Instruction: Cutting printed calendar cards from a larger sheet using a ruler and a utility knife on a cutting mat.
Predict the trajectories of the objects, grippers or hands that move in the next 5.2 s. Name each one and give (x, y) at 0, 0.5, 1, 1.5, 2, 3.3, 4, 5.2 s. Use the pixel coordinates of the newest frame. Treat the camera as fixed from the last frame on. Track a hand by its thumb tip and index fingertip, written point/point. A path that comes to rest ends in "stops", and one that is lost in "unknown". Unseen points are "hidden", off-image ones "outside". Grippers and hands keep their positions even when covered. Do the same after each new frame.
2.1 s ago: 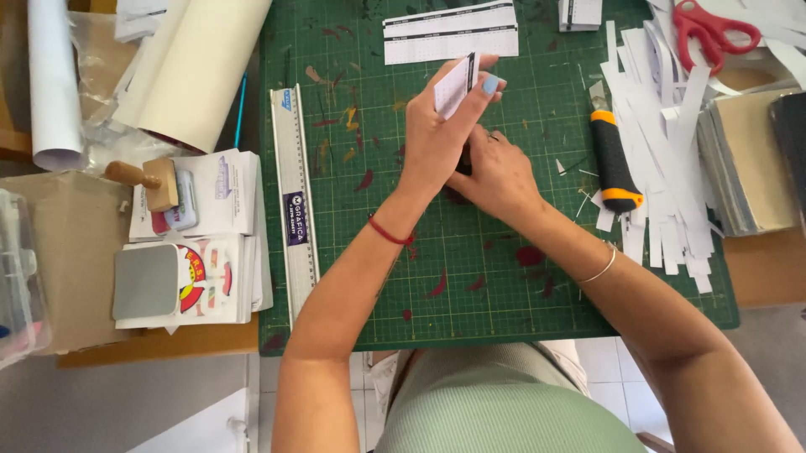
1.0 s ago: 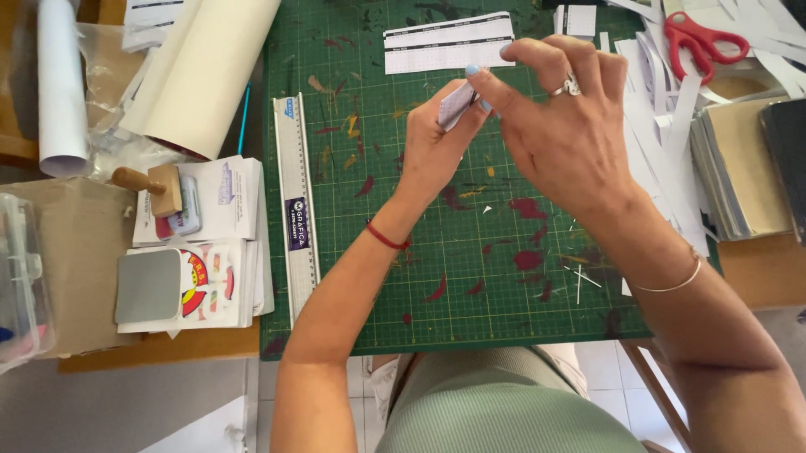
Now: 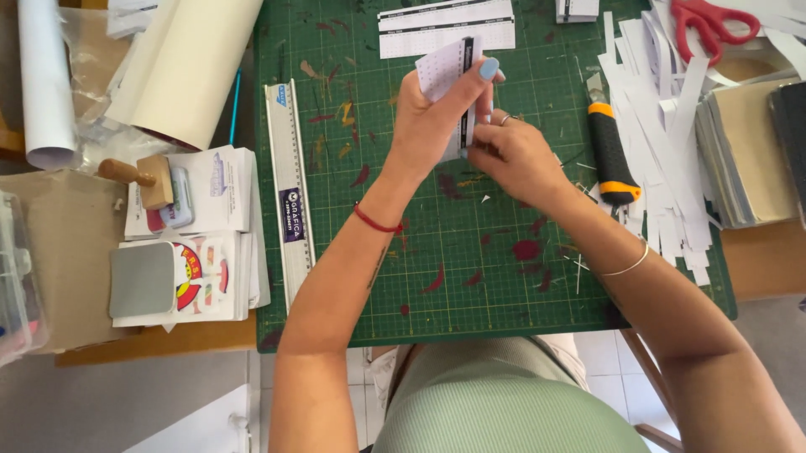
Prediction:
stack of printed calendar strips: (453, 93) (460, 111) (463, 108) (462, 102) (406, 97) (427, 164) (427, 166) (364, 177)
white ruler with purple label: (291, 211) (291, 211) (291, 211) (291, 211) (291, 211) (291, 211) (297, 208) (374, 163)
left hand: (492, 67)/(487, 113) (497, 104)/(495, 129) (500, 103)/(495, 128) (497, 96)/(504, 112) (370, 44)/(390, 53) (364, 170)/(364, 169) (322, 226)/(278, 185) (406, 187)/(366, 161)
right hand: (471, 154)/(487, 160) (467, 154)/(470, 157) (471, 154)/(472, 151) (471, 154)/(473, 157) (484, 132)/(477, 134) (495, 137)/(492, 143) (496, 136)/(492, 143) (429, 137)/(429, 147)

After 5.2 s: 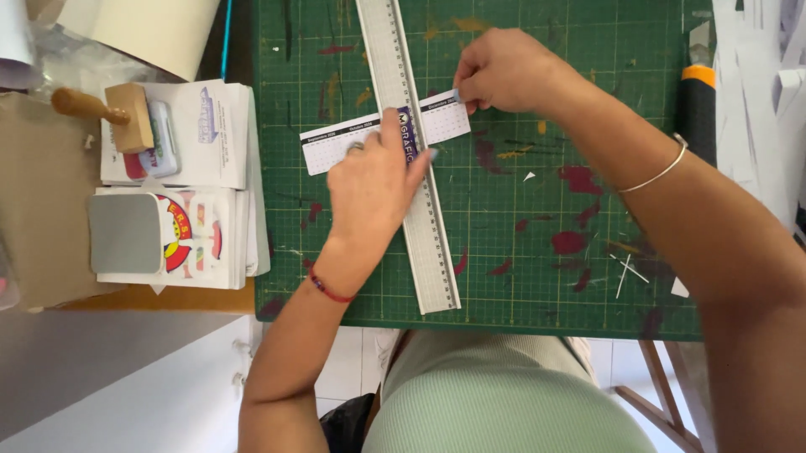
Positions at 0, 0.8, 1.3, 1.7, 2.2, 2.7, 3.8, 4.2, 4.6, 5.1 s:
left hand: (431, 152)/(386, 115) (379, 167)/(385, 117) (381, 170)/(392, 124) (387, 171)/(393, 124) (390, 174)/(391, 123) (388, 174)/(392, 123) (390, 173)/(391, 122) (389, 174)/(390, 123) (390, 174)/(390, 125) (314, 175)/(317, 131)

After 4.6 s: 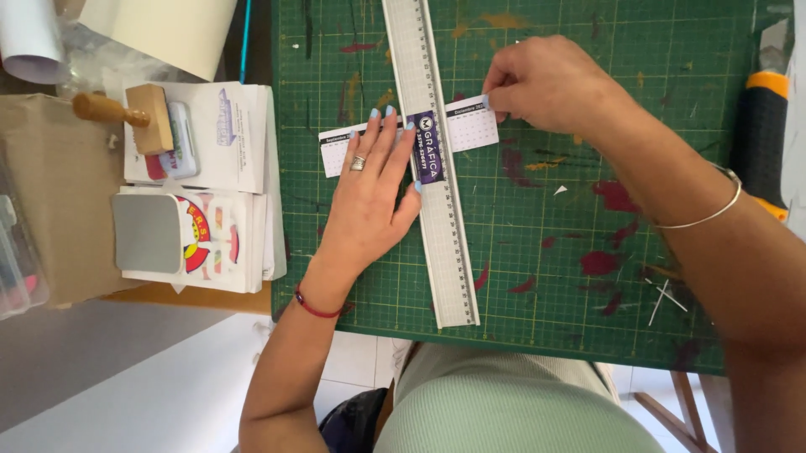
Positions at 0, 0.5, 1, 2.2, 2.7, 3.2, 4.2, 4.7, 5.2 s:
stack of printed calendar strips: (408, 136) (395, 144) (391, 151) (395, 150) (397, 151) (391, 160) (423, 135) (425, 141) (393, 149)
left hand: (411, 183)/(413, 132) (333, 181)/(337, 137) (321, 172)/(323, 130) (437, 159)/(426, 97) (449, 161)/(420, 94) (447, 166)/(419, 100) (430, 155)/(443, 114) (437, 158)/(442, 113) (448, 175)/(440, 112)
right hand: (500, 98)/(495, 109) (501, 99)/(495, 106) (497, 97)/(495, 105) (490, 102)/(490, 102) (491, 100)/(491, 101) (492, 106)/(491, 107) (500, 96)/(495, 105) (506, 96)/(499, 90) (727, 177)/(795, 132)

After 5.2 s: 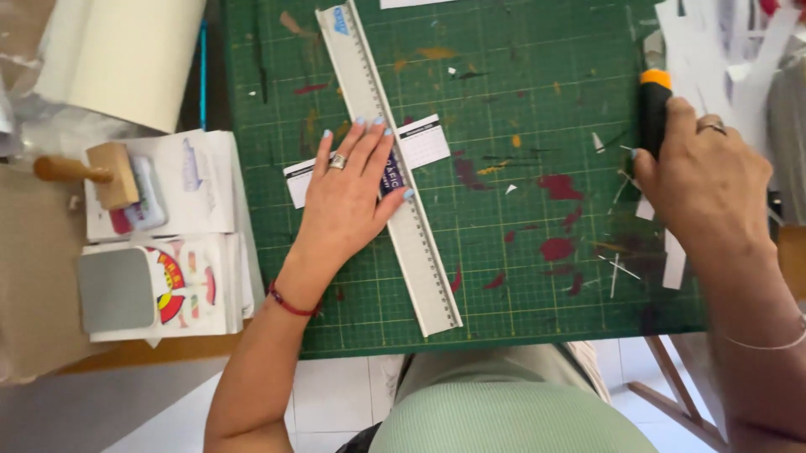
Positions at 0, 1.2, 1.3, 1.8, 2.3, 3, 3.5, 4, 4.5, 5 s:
black and orange utility knife: (655, 116) (433, 172) (432, 172) (431, 184) (442, 210) (451, 231) (438, 172) (435, 197) (451, 229) (525, 232)
right hand: (639, 157)/(681, 113) (450, 206)/(433, 157) (448, 206)/(431, 158) (456, 222)/(432, 176) (466, 249)/(444, 202) (484, 279)/(453, 226) (462, 209)/(446, 160) (462, 230)/(437, 185) (483, 275)/(452, 225) (555, 266)/(534, 208)

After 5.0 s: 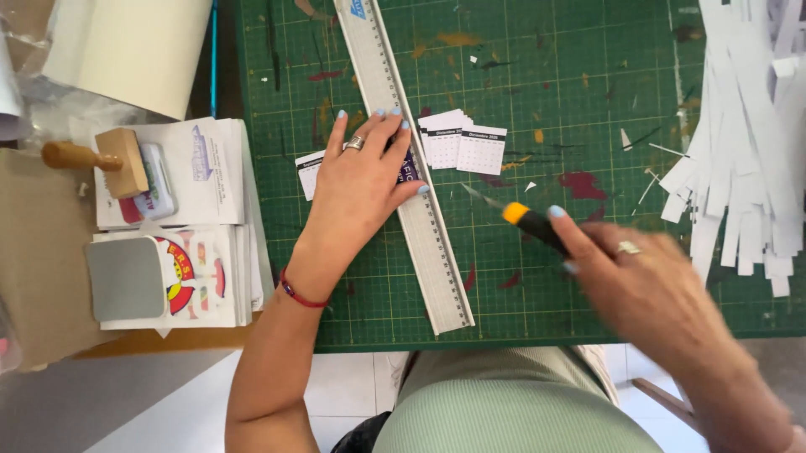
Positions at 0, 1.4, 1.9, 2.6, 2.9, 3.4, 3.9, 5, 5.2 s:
black and orange utility knife: (544, 229) (568, 233) stops
bunch of small calendar cards: (462, 143) (445, 146) (445, 147) (517, 75) (593, 32) (638, 8) (628, 8) (615, 17) (615, 17)
left hand: (417, 185)/(404, 131) (419, 186)/(402, 133) (420, 185)/(403, 131) (416, 183)/(405, 130) (416, 184)/(405, 129) (416, 184)/(405, 129) (416, 184)/(404, 130) (416, 183)/(401, 132) (340, 165)/(327, 120)
right hand: (575, 266)/(556, 204) (453, 158)/(448, 105) (452, 153)/(448, 120) (520, 80)/(513, 70) (600, 33)/(591, 12) (650, 4)/outside outside (439, 247)/(436, 207) (442, 247)/(439, 209)

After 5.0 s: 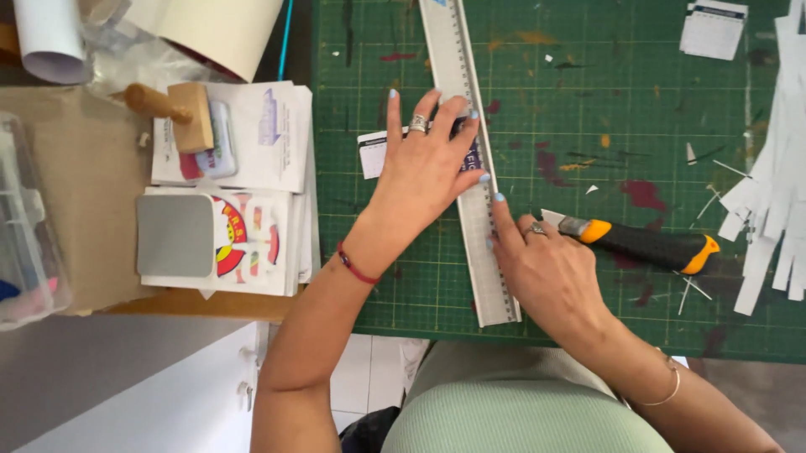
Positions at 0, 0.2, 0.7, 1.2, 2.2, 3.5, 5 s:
stack of printed calendar strips: (418, 146) (418, 146) (424, 147) (425, 143) (429, 144) (431, 143) (438, 141)
white ruler with purple label: (469, 145) (467, 151) (470, 151) (449, 149) (427, 165) stops
left hand: (476, 176)/(471, 123) (406, 149)/(405, 101) (398, 171)/(407, 153) (407, 165)/(412, 147) (415, 168)/(411, 139) (423, 171)/(421, 146) (433, 188)/(422, 148)
right hand: (496, 241)/(498, 201) (499, 241)/(500, 204) (497, 245)/(524, 242) (483, 245)/(499, 249) (462, 255)/(479, 263) (462, 257)/(477, 263) (469, 262)/(483, 260)

